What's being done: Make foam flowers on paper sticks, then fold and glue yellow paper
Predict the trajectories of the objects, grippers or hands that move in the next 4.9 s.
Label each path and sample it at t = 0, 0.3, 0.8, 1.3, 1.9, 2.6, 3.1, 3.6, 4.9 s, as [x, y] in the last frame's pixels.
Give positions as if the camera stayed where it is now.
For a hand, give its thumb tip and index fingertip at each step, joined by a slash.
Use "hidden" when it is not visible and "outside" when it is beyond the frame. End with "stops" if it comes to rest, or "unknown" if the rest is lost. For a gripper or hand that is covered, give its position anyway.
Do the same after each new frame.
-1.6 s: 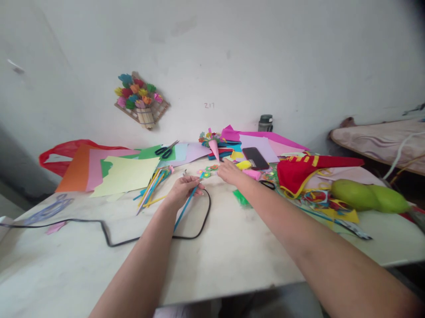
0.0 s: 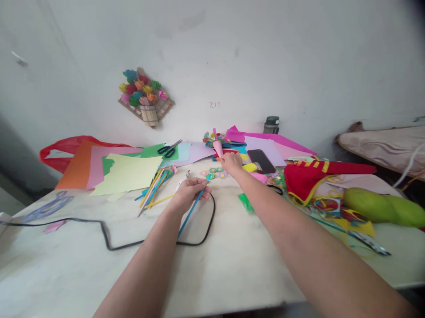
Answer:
orange foam flower: [218, 160] [216, 160] [214, 169] stops
right hand: [222, 160]/[222, 161] [220, 160]/[218, 162] [219, 169]/[217, 169] [217, 170]/[216, 170] [214, 172]/[214, 173] [215, 171]/[214, 172] [212, 174]/[211, 172] [212, 176]/[210, 173] [217, 175]/[211, 167]

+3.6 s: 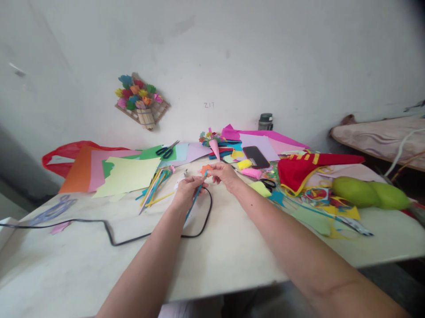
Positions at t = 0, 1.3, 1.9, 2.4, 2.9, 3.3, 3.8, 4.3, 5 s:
right hand: [208, 172]/[206, 170] [211, 171]/[206, 164] [216, 169]/[209, 164] [215, 171]/[210, 161] [214, 165]/[209, 168] [210, 172]/[209, 173] [212, 172]/[209, 173] [210, 176]/[209, 177] [210, 174]/[209, 177]

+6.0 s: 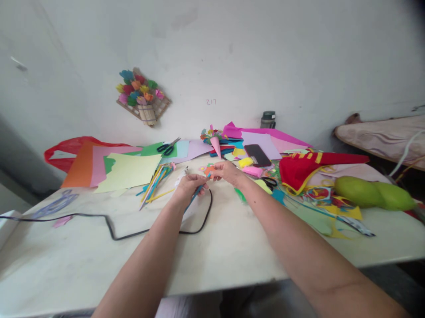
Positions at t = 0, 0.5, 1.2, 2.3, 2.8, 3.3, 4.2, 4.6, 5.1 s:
orange foam flower: [211, 171] [211, 171] [211, 172] [207, 166] [203, 166] [204, 166] [206, 167] [207, 171] [208, 172]
right hand: [210, 174]/[209, 175] [211, 174]/[212, 177] [211, 175]/[212, 177] [205, 175]/[207, 178] [216, 162]/[217, 167] [238, 142]/[235, 155] [210, 167]/[209, 171] stops

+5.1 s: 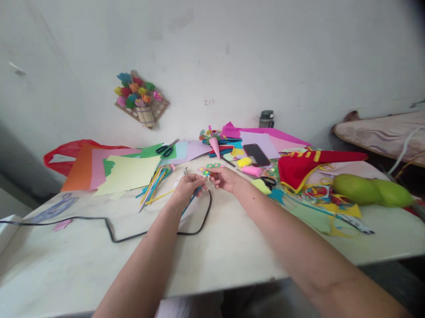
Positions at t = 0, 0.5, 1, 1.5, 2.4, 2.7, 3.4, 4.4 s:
blue paper stick: [195, 194] [194, 194] [192, 193] [193, 193] [204, 185] [186, 171] [155, 173] hidden
orange foam flower: [207, 172] [206, 172] [207, 165] [205, 163] [216, 161] [193, 145] hidden hidden
left hand: [208, 179]/[204, 182] [207, 174]/[203, 183] [204, 175]/[200, 182] [203, 175]/[201, 180] [210, 179]/[205, 184] [187, 171]/[186, 177] [152, 180]/[153, 181] [210, 176]/[205, 173]
right hand: [207, 169]/[207, 173] [207, 169]/[208, 173] [215, 159]/[209, 170] [202, 171]/[204, 173] [213, 164]/[219, 167] [213, 161]/[212, 167] [212, 166]/[209, 171] [206, 164]/[202, 167]

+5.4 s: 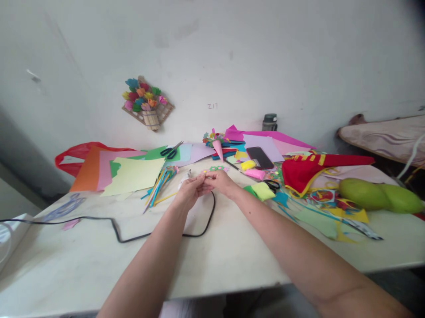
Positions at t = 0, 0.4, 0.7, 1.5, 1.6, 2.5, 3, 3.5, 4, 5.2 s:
left hand: [207, 176]/[209, 180] [205, 176]/[203, 181] [206, 175]/[209, 180] [205, 179]/[219, 181] [208, 180]/[218, 182] [203, 181]/[209, 181] [201, 181]/[202, 178] [204, 176]/[204, 177] [209, 181]/[202, 179] [180, 173]/[179, 173]
right hand: [204, 181]/[198, 181] [213, 179]/[205, 170] [206, 183]/[200, 175] [212, 167]/[211, 174] [210, 170]/[209, 175] [214, 166]/[213, 172] [222, 158]/[221, 158] [225, 156]/[227, 164] [205, 180]/[205, 181] [230, 157]/[226, 155]

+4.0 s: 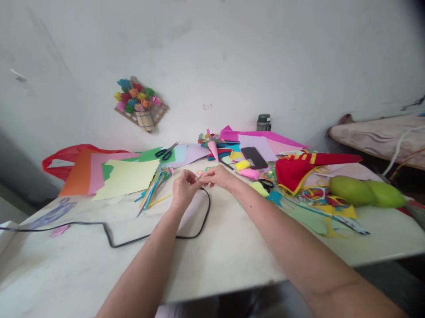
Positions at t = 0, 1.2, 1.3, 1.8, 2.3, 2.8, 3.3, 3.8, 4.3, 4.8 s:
white hot glue gun: [187, 184] [187, 184] [187, 184] [187, 184] [182, 181] [195, 164] [215, 158] [218, 163] [221, 161] [234, 157]
yellow paper stick: [163, 199] hidden hidden hidden hidden [176, 191] [177, 191] [190, 185] [190, 194] [198, 184]
left hand: [204, 181]/[196, 180] [175, 174]/[173, 175] [175, 178]/[170, 174] [177, 188]/[171, 178] [180, 187]/[171, 177] [172, 183]/[171, 180] [180, 188]/[181, 189] [199, 181]/[195, 179] [202, 185]/[200, 187] [195, 187]/[192, 192]
right hand: [199, 181]/[200, 183] [224, 158]/[220, 156] [232, 156]/[228, 148] [249, 154]/[249, 153] [193, 186]/[189, 184] [204, 172]/[199, 161] [206, 167]/[208, 163] [208, 171]/[211, 167] [211, 171]/[214, 165] [221, 165]/[224, 160]

